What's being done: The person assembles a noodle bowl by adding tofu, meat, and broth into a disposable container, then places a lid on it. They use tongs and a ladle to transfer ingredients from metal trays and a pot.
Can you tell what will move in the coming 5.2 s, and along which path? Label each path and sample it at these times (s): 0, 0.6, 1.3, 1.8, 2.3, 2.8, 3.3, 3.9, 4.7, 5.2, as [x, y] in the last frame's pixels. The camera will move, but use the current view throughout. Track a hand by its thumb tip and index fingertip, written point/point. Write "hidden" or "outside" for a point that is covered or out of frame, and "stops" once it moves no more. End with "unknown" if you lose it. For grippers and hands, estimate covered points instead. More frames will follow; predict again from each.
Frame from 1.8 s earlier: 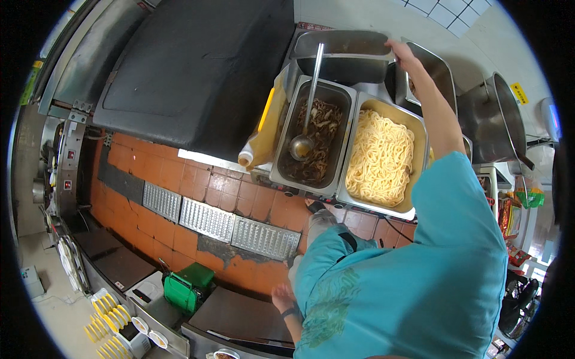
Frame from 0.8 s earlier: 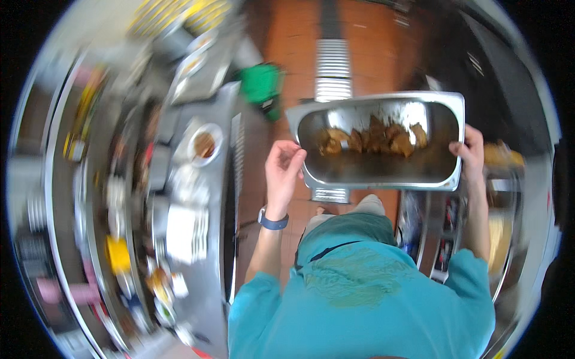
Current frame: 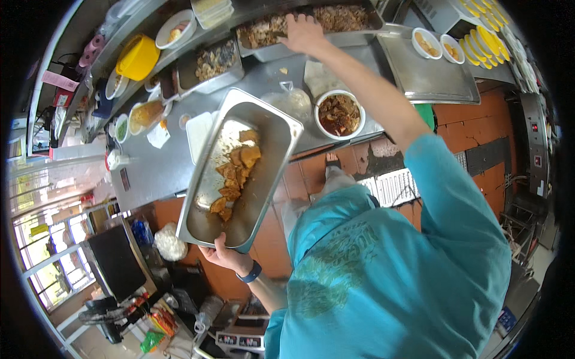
rectangular steel tofu pan: [241, 171] [250, 140] [286, 114] [310, 107] [321, 117] [294, 133] [290, 139] [294, 147] [303, 140] [307, 134]
red-handled metal tongs: hidden [337, 43] [300, 152] [371, 94] [341, 100] [346, 98] [360, 106] [362, 104] [344, 100] [329, 114]
left hand: [222, 234]/[206, 226] [230, 202]/[216, 196] [263, 166]/[257, 163] [307, 168]/[298, 166] [327, 179]/[322, 176] [306, 189]/[298, 186] [301, 189]/[297, 188] [303, 199]/[300, 198] [311, 194]/[304, 191] [313, 187]/[315, 189]
right hand: [285, 35]/[292, 18] [343, 42]/[335, 42] [330, 158]/[328, 147] [402, 103]/[392, 81] [362, 99]/[358, 95] [373, 98]/[366, 96] [382, 106]/[378, 98] [387, 104]/[381, 90] [366, 106]/[357, 86] [352, 119]/[346, 104]

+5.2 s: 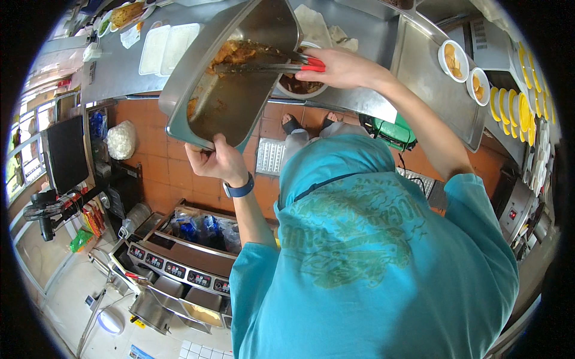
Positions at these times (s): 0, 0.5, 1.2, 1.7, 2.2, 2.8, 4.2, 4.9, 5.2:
rectangular steel tofu pan: [232, 75] [236, 72] [229, 69] [218, 70] [227, 74] [229, 74] [225, 61] [217, 66] [217, 69]
red-handled metal tongs: [277, 62] [286, 52] [317, 49] [329, 60] [267, 56] [265, 82] [339, 77] [353, 69] [350, 72]
left hand: [215, 134]/[212, 138] [222, 128]/[223, 132] [219, 122]/[223, 132] [208, 128]/[211, 135] [207, 133]/[200, 128] [212, 134]/[203, 124] [214, 116]/[218, 127] [209, 119]/[213, 129] [210, 124]/[213, 133]
right hand: [298, 77]/[307, 59] [315, 68]/[318, 48] [337, 64]/[347, 62] [355, 78]/[362, 71] [286, 71]/[294, 53] [291, 90]/[304, 73] [365, 93]/[367, 80] [378, 92]/[383, 80] [373, 91]/[378, 80]

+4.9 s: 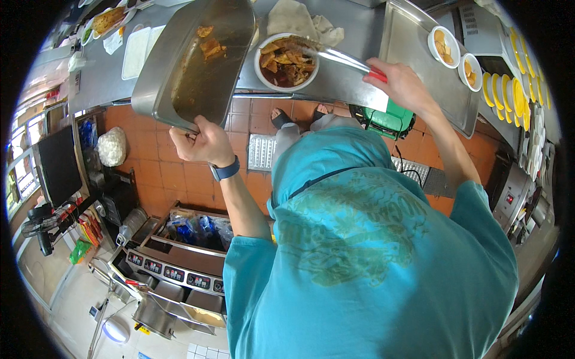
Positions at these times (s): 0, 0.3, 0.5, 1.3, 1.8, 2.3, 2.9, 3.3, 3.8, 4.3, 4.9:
rectangular steel tofu pan: [196, 65] [195, 68] [195, 71] [191, 80] [180, 77] [175, 79] [202, 72] [197, 77] [273, 58] [162, 98] [209, 58]
red-handled metal tongs: [340, 58] [336, 62] [308, 50] [310, 58] [323, 75] [323, 68] [257, 31] [285, 41] [380, 63] [318, 87] [400, 76]
left hand: [191, 120]/[195, 130] [193, 125]/[196, 134] [193, 128]/[197, 133] [196, 127]/[200, 139] [178, 140]/[171, 136] [176, 142]/[168, 139] [189, 138]/[184, 133] [191, 142]/[185, 138] [224, 128]/[199, 114] [157, 177]/[142, 179] [183, 139]/[163, 134]
right hand: [367, 80]/[372, 68] [361, 80]/[366, 68] [339, 73]/[340, 50] [339, 73]/[341, 72] [348, 92]/[347, 75] [351, 86]/[351, 69] [284, 42]/[291, 29] [293, 47]/[298, 56] [405, 88]/[392, 100] [341, 100]/[345, 91] [409, 105]/[393, 109]

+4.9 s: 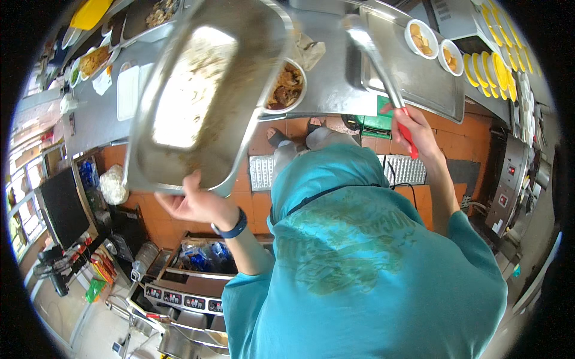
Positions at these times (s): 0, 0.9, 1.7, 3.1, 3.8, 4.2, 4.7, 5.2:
rectangular steel tofu pan: [207, 97] [409, 64] [405, 63] [414, 66] stops
red-handled metal tongs: [385, 83] [484, 128] [478, 99] [341, 7] outside stops
white disposable noodle bowl: [284, 86] [284, 86] [284, 86] [286, 87] [288, 94] [172, 107] [107, 138] [109, 127]
left hand: [191, 174]/[172, 172] [369, 53]/[368, 46] [374, 46]/[372, 42] [273, 110]/[270, 110] [262, 113]/[262, 109] [143, 138]/[147, 129] [95, 161]/[96, 157] [97, 145]/[97, 144]
right hand: [397, 107]/[383, 114] [467, 143]/[457, 136] [465, 129]/[459, 128] [342, 18]/[352, 20] [362, 110]/[362, 104] [290, 57]/[294, 52] [82, 19]/[83, 13] [96, 4]/[97, 3]

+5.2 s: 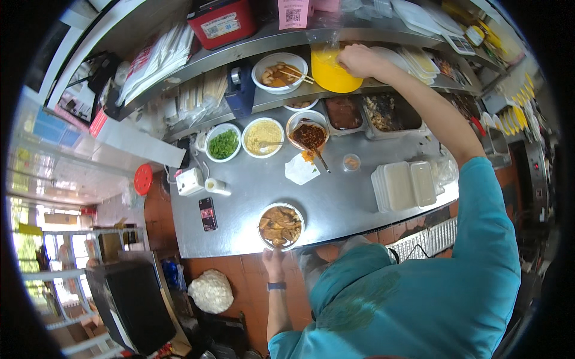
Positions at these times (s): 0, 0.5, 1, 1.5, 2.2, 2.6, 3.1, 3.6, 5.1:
white disposable noodle bowl: [280, 225] [281, 213] [274, 215] [281, 214] [282, 214] [286, 219] [285, 219] [294, 211] hidden
round yellow lid: hidden hidden [291, 206] [278, 212] [280, 212] [283, 217] [282, 217] [293, 210] hidden
left hand: [277, 246]/[275, 245] [271, 230]/[269, 228] [255, 226]/[259, 221] [251, 213]/[256, 211] [257, 209]/[259, 206] [271, 193]/[272, 193] [267, 234]/[266, 227] [198, 158]/[191, 152] unknown
right hand: [351, 66]/[349, 65] [370, 70]/[356, 57] [314, 211]/[313, 205] [302, 210]/[304, 206] [291, 194]/[291, 194] [278, 192]/[282, 192] [299, 235]/[300, 233] [309, 223]/[305, 219] outside/[210, 4]

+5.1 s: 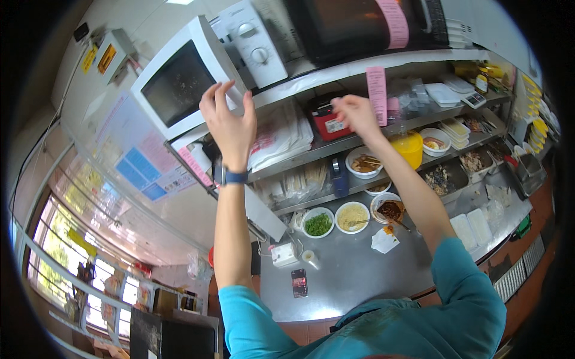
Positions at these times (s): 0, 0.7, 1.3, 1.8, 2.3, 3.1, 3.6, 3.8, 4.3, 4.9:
long pink order ticket: [376, 96] [383, 105] [273, 107] [297, 102] [297, 102] hidden hidden hidden hidden hidden
left hand: [246, 95]/[228, 83] [251, 89]/[256, 74] [391, 283]/[392, 282] [486, 270]/[486, 273] [529, 201]/[527, 200] [527, 154]/[526, 155] unknown
right hand: [333, 102]/[335, 109] [364, 74]/[366, 88] [280, 104]/[279, 111] [494, 291]/[491, 297] [525, 282]/[522, 284] [525, 306]/[525, 309] unknown

